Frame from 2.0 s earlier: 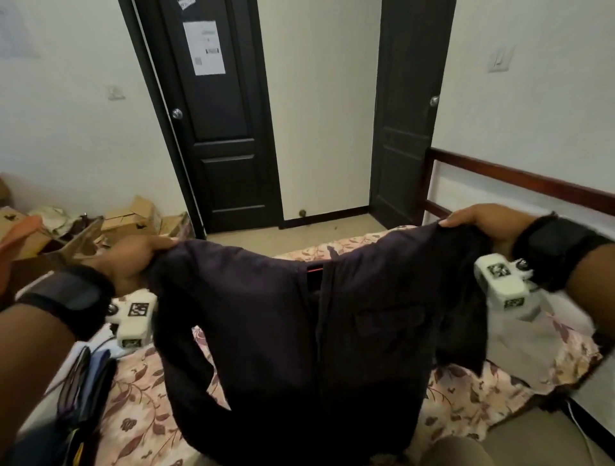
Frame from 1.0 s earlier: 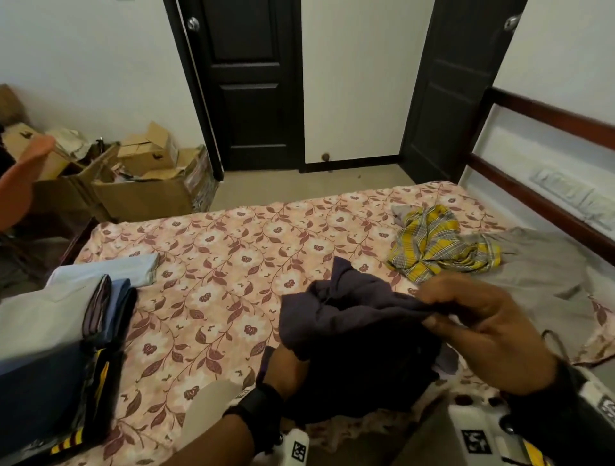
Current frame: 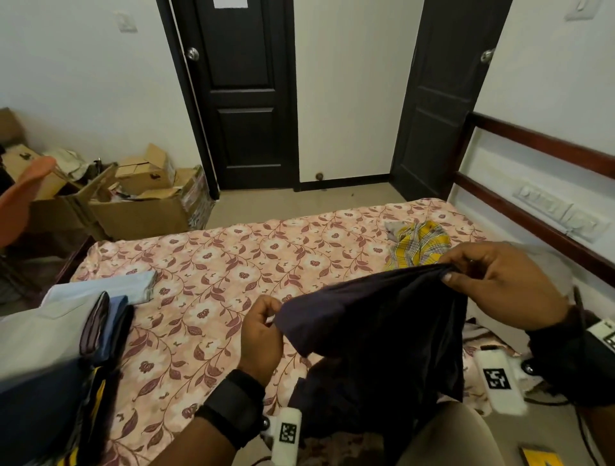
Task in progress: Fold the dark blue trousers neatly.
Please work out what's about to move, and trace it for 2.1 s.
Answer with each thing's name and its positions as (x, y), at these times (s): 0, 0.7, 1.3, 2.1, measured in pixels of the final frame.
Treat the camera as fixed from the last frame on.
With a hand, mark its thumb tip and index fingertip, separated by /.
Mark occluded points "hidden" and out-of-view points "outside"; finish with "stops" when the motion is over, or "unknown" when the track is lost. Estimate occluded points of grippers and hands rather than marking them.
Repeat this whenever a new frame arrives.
dark navy long-sleeved shirt: (389, 360) (386, 366) (378, 378) (347, 372)
left hand: (286, 312)/(285, 314) (362, 393)/(315, 324) (357, 312)/(345, 307) (252, 305)/(265, 303)
right hand: (440, 277)/(435, 275) (413, 261)/(413, 262) (366, 270)/(361, 266) (365, 265)/(359, 265)

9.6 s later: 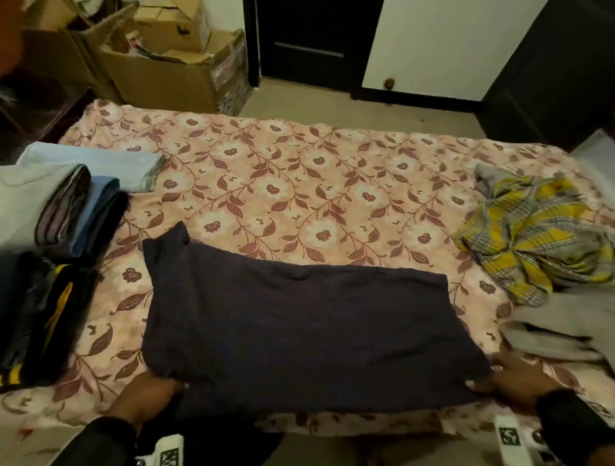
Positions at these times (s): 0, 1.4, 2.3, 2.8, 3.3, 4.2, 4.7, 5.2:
dark navy long-sleeved shirt: (303, 336) (291, 324) (303, 324) (313, 325) (303, 325) (311, 326) (306, 332) (305, 330)
left hand: (196, 387)/(183, 384) (272, 283)/(260, 250) (134, 241)/(139, 243) (171, 249)/(168, 246) (200, 251)/(202, 233) (198, 292)/(170, 281) (173, 424)/(180, 418) (158, 428)/(168, 410)
right hand: (471, 403)/(480, 384) (335, 292)/(350, 262) (351, 332)/(359, 312) unknown

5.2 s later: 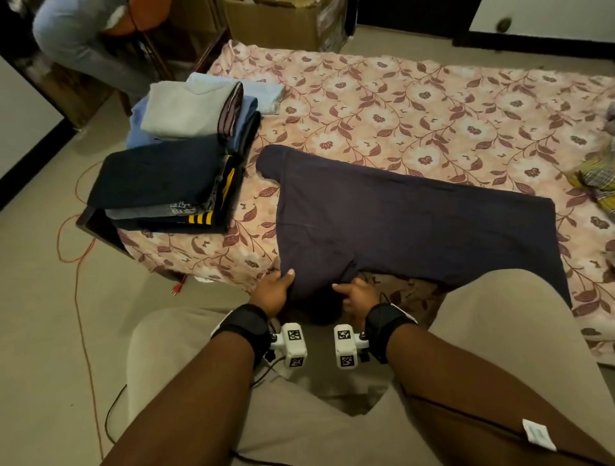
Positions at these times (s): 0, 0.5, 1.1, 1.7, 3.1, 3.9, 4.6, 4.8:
left hand: (294, 271)/(294, 270) (299, 310)/(298, 309) (301, 301)/(302, 299) (335, 308)/(332, 299) (382, 263)/(371, 258) (402, 275)/(389, 265) (391, 283)/(387, 263) (386, 270)/(393, 263)
right hand: (334, 288)/(338, 285) (325, 335)/(337, 322) (346, 254)/(334, 261) (361, 264)/(354, 266) (469, 278)/(494, 299) (539, 260)/(552, 281) (548, 271)/(572, 276) (585, 280)/(594, 272)

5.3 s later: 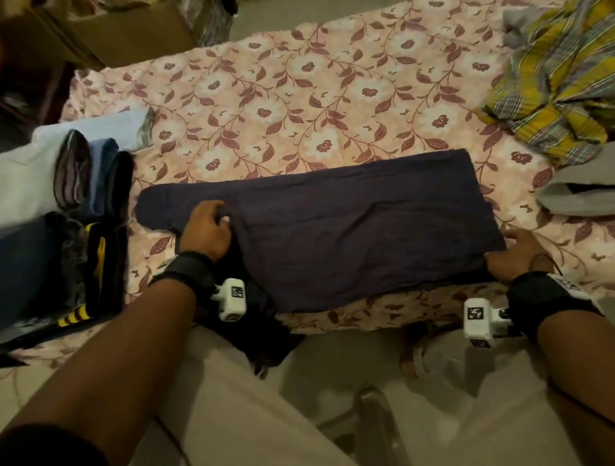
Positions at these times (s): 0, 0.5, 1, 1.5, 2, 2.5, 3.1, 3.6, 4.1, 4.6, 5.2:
dark navy long-sleeved shirt: (332, 233) (298, 228) (293, 223) (301, 218) (309, 212) (319, 243) (310, 243) (331, 248) (332, 250) (314, 232) (314, 232)
left hand: (227, 218)/(221, 208) (209, 233)/(199, 240) (207, 216)/(206, 224) (201, 208)/(201, 213) (295, 266)/(282, 264) (248, 259)/(251, 261) (321, 251)/(290, 265) (287, 272)/(273, 244) (268, 300)/(271, 301) (312, 268)/(289, 226) (283, 272)/(245, 227)
right hand: (485, 254)/(505, 236) (445, 202)/(450, 193) (457, 197)/(462, 206) (469, 184)/(469, 188) (393, 233)/(392, 213) (389, 272)/(390, 268) (395, 253)/(395, 256) (394, 266)/(392, 265) (395, 281)/(392, 277) (310, 269)/(327, 223) (412, 234)/(443, 191)

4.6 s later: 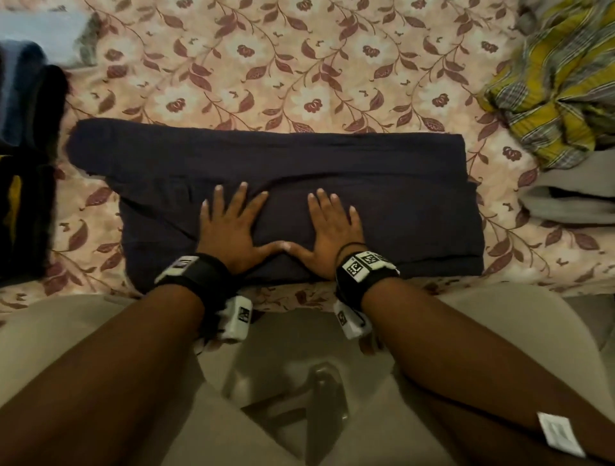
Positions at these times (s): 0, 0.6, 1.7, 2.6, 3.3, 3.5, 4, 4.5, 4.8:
dark navy long-sleeved shirt: (293, 204) (293, 204) (250, 243) (264, 251) (242, 310) (222, 365) (260, 412) (267, 377) (286, 261)
left hand: (286, 243)/(265, 193) (253, 244)/(212, 187) (179, 291)/(183, 295) (161, 303)/(164, 307) (171, 334)/(185, 334) (150, 372)/(179, 359) (174, 305)/(208, 292) (237, 282)/(239, 259) (225, 252)/(218, 240)
right hand: (284, 244)/(308, 195) (397, 219)/(436, 177) (238, 311)/(241, 292) (253, 317)/(261, 317) (225, 345)/(224, 332) (244, 305)/(237, 307) (190, 361)/(214, 341) (295, 270)/(292, 274) (435, 189)/(445, 200)

